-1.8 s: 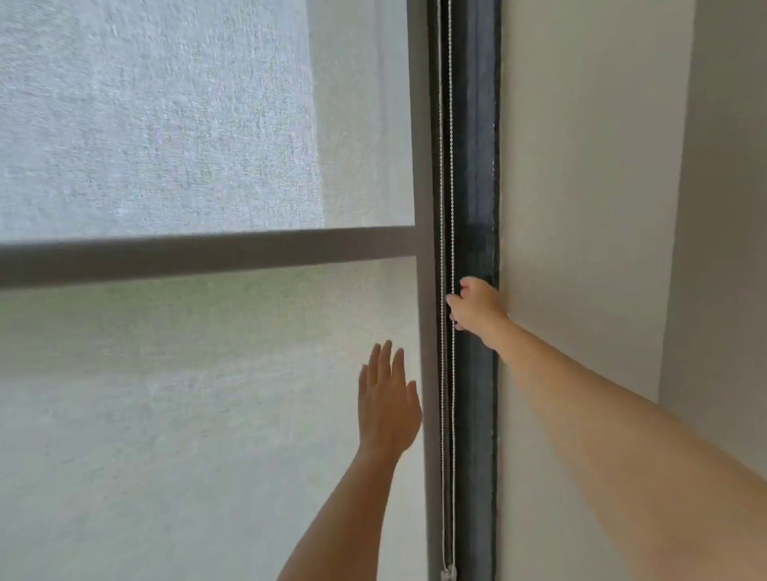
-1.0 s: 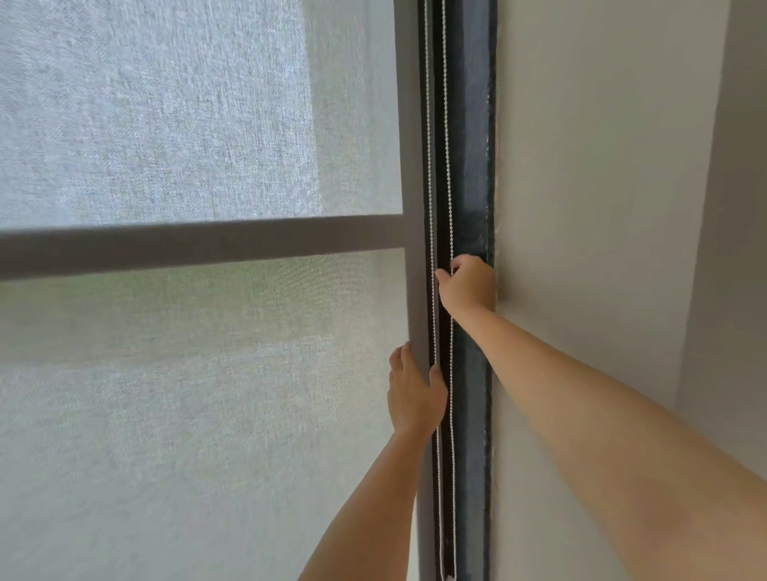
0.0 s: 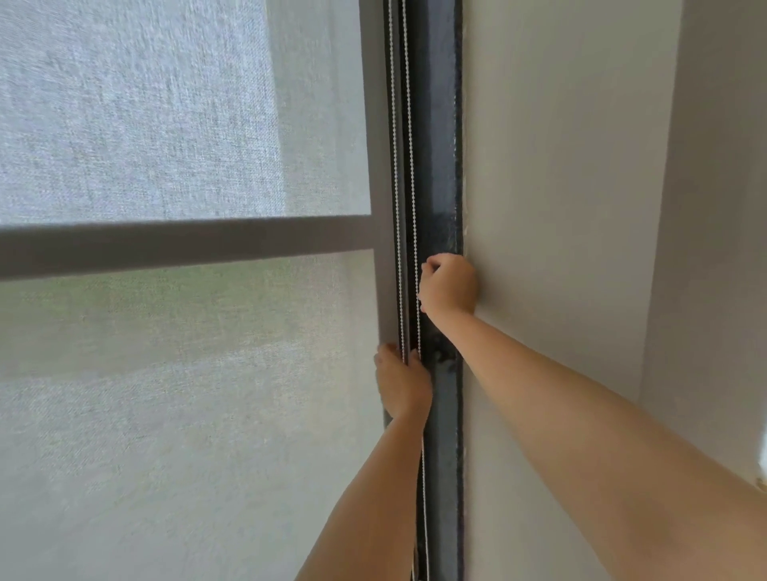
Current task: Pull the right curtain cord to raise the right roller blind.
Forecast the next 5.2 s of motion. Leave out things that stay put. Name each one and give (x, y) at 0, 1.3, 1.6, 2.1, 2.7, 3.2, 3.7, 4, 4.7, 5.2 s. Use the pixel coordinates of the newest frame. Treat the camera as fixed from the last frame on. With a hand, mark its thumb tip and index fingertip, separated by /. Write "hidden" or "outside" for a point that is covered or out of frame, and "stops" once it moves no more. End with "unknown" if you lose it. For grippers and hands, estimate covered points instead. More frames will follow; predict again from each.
white beaded blind cord: (416, 294) (431, 302) (454, 305) (451, 331) (452, 398) (443, 367) (387, 331) (359, 281) (409, 334) (405, 335)
gray fabric roller blind: (194, 285) (194, 285) (194, 285) (194, 285) (194, 285) (141, 335) (147, 312) (135, 291) (153, 303) (162, 305)
left hand: (410, 350)/(397, 347) (468, 360)/(457, 363) (464, 382)/(481, 394) (446, 457)/(460, 491) outside (386, 336)/(409, 330) (362, 263)/(392, 277) (351, 274)/(381, 281) (376, 479)/(397, 490) (396, 262)/(419, 256)
right hand: (430, 258)/(425, 262) (425, 281)/(434, 274) (447, 266)/(445, 280) (447, 89)/(426, 100) (458, 157)/(427, 169) (443, 371)/(421, 396) (415, 483)/(395, 472) (419, 144)/(394, 140) (411, 361)/(386, 370) (411, 521)/(391, 522)

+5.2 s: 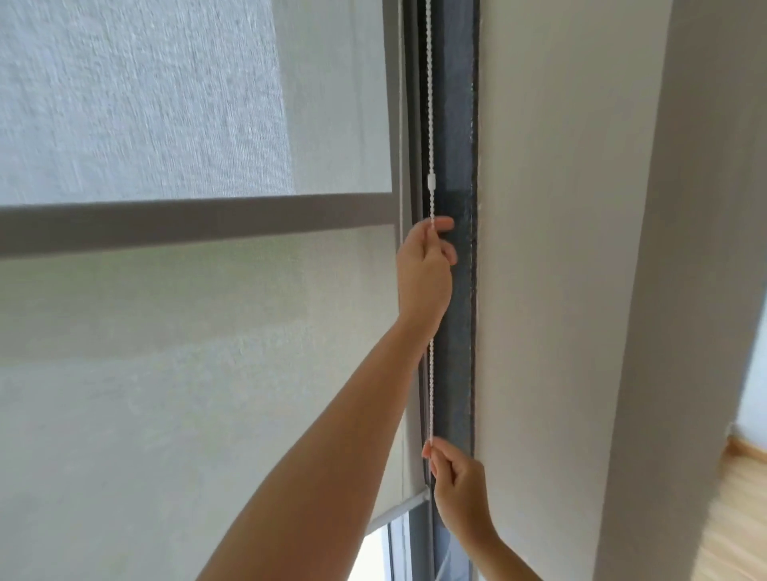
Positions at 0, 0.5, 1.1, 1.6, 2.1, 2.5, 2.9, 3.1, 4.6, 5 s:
white beaded blind cord: (431, 294) (430, 295) (472, 295) (446, 310) (437, 299) (423, 297) (464, 305) (477, 300) (463, 298) (453, 304)
gray fabric roller blind: (206, 276) (192, 255) (187, 241) (210, 211) (209, 163) (191, 132) (177, 121) (181, 105) outside outside
left hand: (428, 229)/(447, 224) (421, 401)/(443, 415) (460, 510)/(481, 523) (423, 280)/(441, 281) (430, 356)/(460, 362) (418, 429)/(434, 438) (450, 478)/(468, 489) (456, 511)/(470, 521) (467, 510)/(476, 489) (330, 476)/(318, 434)
right hand: (435, 450)/(420, 450) (440, 394)/(428, 407) (472, 211)/(457, 224) (449, 415)/(432, 428) (426, 563)/outside (441, 217)/(412, 218) (463, 177)/(450, 180) (475, 221)/(461, 225) (465, 240)/(455, 218) (393, 249)/(412, 193)

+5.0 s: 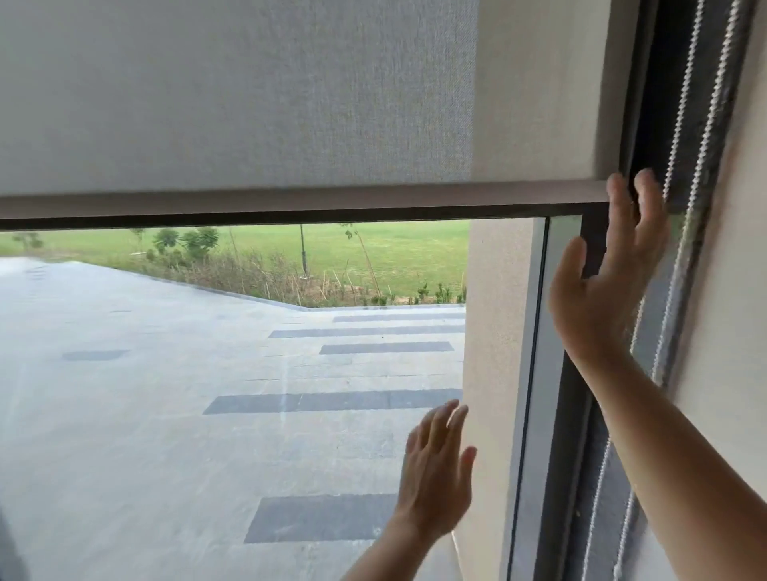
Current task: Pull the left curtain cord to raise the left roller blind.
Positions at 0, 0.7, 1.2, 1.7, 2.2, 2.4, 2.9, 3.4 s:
left hand: (471, 449)/(466, 408) outside outside outside outside outside outside outside
right hand: (584, 241)/(621, 181) (4, 374)/outside outside outside outside outside outside outside

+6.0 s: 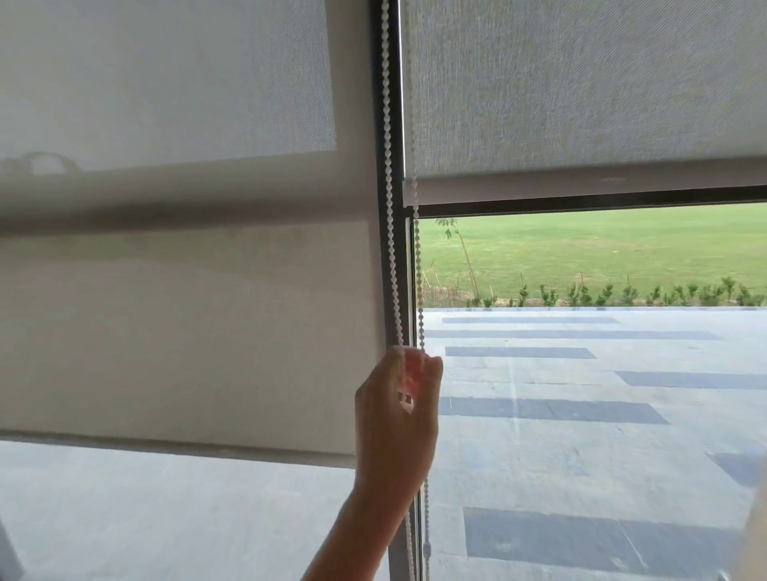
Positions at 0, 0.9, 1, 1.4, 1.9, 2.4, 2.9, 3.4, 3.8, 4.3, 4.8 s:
white beaded blind cord: hidden hidden hidden (416, 280) (456, 273) (460, 283) (477, 251) (430, 271) (454, 273) (483, 271) (476, 266)
gray fabric roller blind: (189, 228) (165, 208) (160, 204) (137, 185) (143, 160) (151, 133) (134, 97) (131, 70) (124, 65) (139, 47) (134, 42)

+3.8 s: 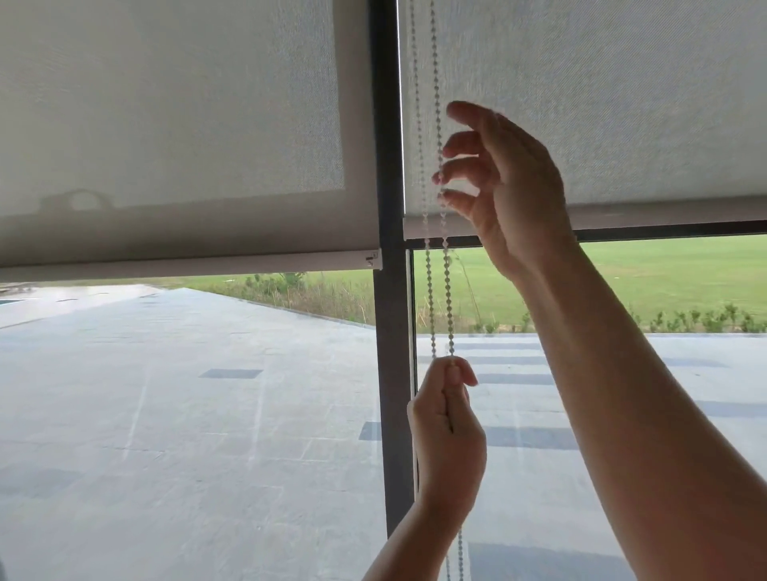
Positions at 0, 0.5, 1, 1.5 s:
white beaded blind cord: (448, 300) (473, 298) (467, 294) (440, 302)
gray fabric roller blind: (187, 138) (198, 123) (193, 118) (171, 112)
left hand: (446, 369)/(473, 387) (464, 432)/(497, 452) (468, 418)/(496, 435) (443, 410)/(469, 412)
right hand: (475, 125)/(444, 119) (465, 226)/(455, 241) (453, 210)/(437, 223) (425, 220)/(426, 199)

